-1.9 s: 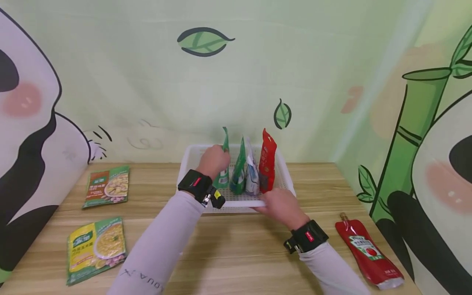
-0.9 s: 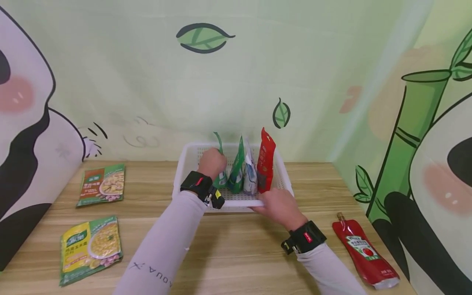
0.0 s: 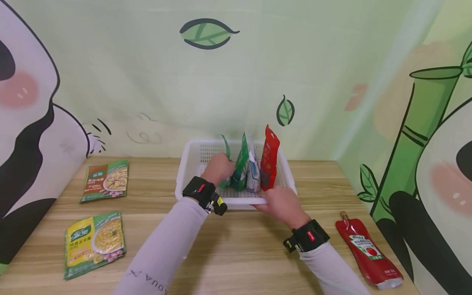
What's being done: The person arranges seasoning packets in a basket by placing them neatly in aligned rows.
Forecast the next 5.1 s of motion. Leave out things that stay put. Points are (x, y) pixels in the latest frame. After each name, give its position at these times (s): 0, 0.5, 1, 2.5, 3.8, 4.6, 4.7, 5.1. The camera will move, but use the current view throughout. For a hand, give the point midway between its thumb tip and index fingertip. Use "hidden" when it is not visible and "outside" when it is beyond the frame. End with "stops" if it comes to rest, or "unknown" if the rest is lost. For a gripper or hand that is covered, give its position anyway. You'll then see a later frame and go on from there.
left hand: (229, 166) (228, 169) (225, 182) (213, 199) stops
right hand: (255, 200) (255, 200) (255, 201) (262, 196) (348, 234) (349, 246) stops

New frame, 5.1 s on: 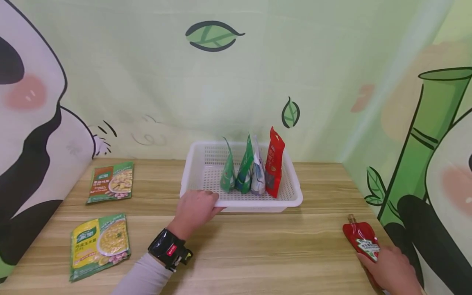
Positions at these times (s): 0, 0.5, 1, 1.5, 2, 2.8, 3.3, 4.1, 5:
red Heinz ketchup pouch: (370, 251) (369, 250) (369, 250) (369, 249) (369, 249) (349, 236) (329, 221) (292, 218) (263, 233)
left hand: (217, 201) (217, 201) (217, 202) (217, 201) (217, 202) (218, 201) (218, 201) (221, 200) (250, 195)
right hand: (354, 251) (353, 250) (354, 249) (354, 250) (353, 248) (335, 229) (315, 211) (284, 206) (256, 214)

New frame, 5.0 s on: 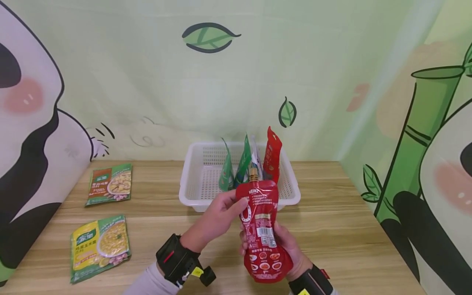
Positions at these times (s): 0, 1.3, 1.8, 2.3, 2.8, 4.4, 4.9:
red Heinz ketchup pouch: (262, 229) (262, 210) (262, 209) (257, 209) (250, 211) (254, 198) (251, 189)
left hand: (249, 194) (253, 189) (252, 188) (251, 186) (249, 186) (251, 181) (255, 185)
right hand: (254, 212) (251, 200) (251, 199) (248, 201) (247, 204) (239, 197) unknown

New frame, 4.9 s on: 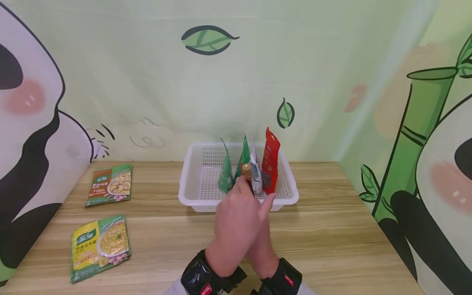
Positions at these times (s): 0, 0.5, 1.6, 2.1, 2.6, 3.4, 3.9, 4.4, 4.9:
red Heinz ketchup pouch: (249, 188) (242, 180) (227, 201) (215, 181) (213, 167) (214, 168) (213, 170) stops
left hand: (254, 184) (237, 183) (226, 176) (216, 159) (213, 148) (214, 152) (213, 154) (211, 157) (210, 159)

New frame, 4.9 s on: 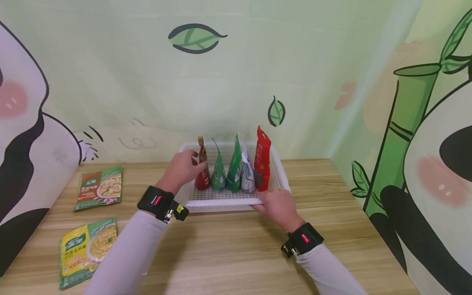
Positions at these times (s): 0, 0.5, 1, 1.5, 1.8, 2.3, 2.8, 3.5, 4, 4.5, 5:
green and brown soup mix packet: (100, 188) (100, 188) (100, 188) (102, 186) (101, 187) (100, 188) (105, 187) (119, 160) (163, 165) (205, 184) (229, 195)
left hand: (202, 159) (151, 165) (89, 195) (95, 194) (96, 197) (95, 198) (102, 193) (128, 168) (164, 174) (203, 192) (221, 201)
right hand: (251, 200) (251, 201) (251, 201) (251, 201) (252, 201) (252, 201) (252, 201) (251, 201) (250, 199) (243, 195) (234, 202)

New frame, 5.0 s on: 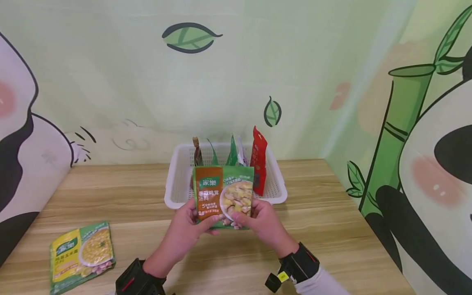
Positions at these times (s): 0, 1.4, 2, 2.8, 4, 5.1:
green and brown soup mix packet: (224, 197) (236, 185) (222, 187) (213, 183) (184, 156) (192, 160)
left hand: (216, 203) (240, 184) (222, 183) (216, 188) (183, 155) (191, 161)
right hand: (230, 204) (229, 208) (217, 207) (241, 202) (246, 202) (246, 202)

